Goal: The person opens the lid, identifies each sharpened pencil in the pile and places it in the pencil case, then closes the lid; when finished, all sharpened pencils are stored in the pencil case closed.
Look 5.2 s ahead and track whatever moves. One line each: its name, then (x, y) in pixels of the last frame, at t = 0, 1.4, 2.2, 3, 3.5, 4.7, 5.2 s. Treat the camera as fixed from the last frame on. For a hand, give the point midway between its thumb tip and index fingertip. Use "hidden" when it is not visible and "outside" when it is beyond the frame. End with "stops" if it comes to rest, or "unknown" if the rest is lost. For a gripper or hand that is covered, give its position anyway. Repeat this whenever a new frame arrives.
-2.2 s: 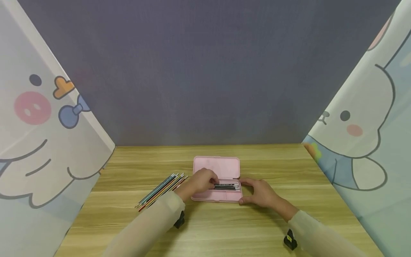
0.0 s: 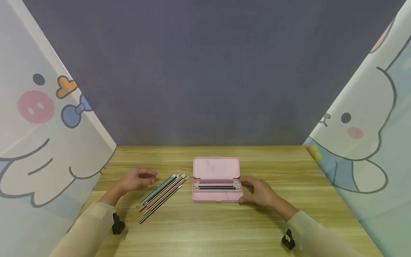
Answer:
blue striped pencil: (156, 191) (156, 191) (159, 187) (164, 178) (194, 177) (220, 186) (220, 186)
left hand: (151, 181) (155, 190) (155, 191) (159, 184) (190, 182) (217, 191) (217, 190)

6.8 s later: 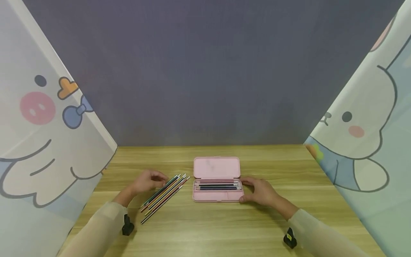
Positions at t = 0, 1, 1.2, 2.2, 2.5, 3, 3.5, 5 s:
teal striped pencil: (160, 191) (160, 190) (160, 189) (167, 176) (186, 176) (216, 183) (222, 186) (217, 187)
left hand: (163, 185) (161, 189) (160, 190) (165, 179) (186, 179) (213, 187) (221, 190) (178, 180)

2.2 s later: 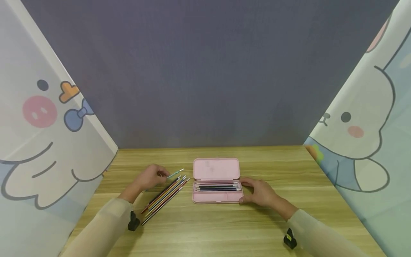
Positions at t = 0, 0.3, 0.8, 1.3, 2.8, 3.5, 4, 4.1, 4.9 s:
teal striped pencil: (167, 178) (186, 178) (215, 184) (221, 187) (217, 188) stops
left hand: (165, 181) (185, 180) (213, 188) (221, 191) (177, 181) (159, 191) stops

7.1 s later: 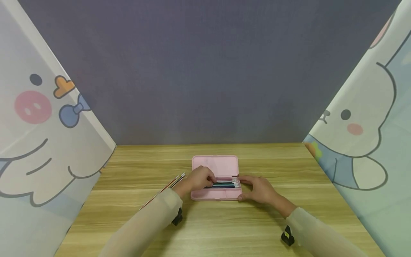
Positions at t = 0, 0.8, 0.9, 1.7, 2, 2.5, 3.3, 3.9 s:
pink pencil case: (216, 178) (216, 178) (216, 178) (216, 178) (215, 178) (215, 178) (217, 187) (217, 188)
left hand: (213, 187) (195, 174) (191, 172) (191, 179) (192, 178) (191, 180) (193, 182) (194, 188)
right hand: (238, 192) (238, 191) (238, 190) (238, 185) (238, 185) (239, 183) (241, 191) (240, 193)

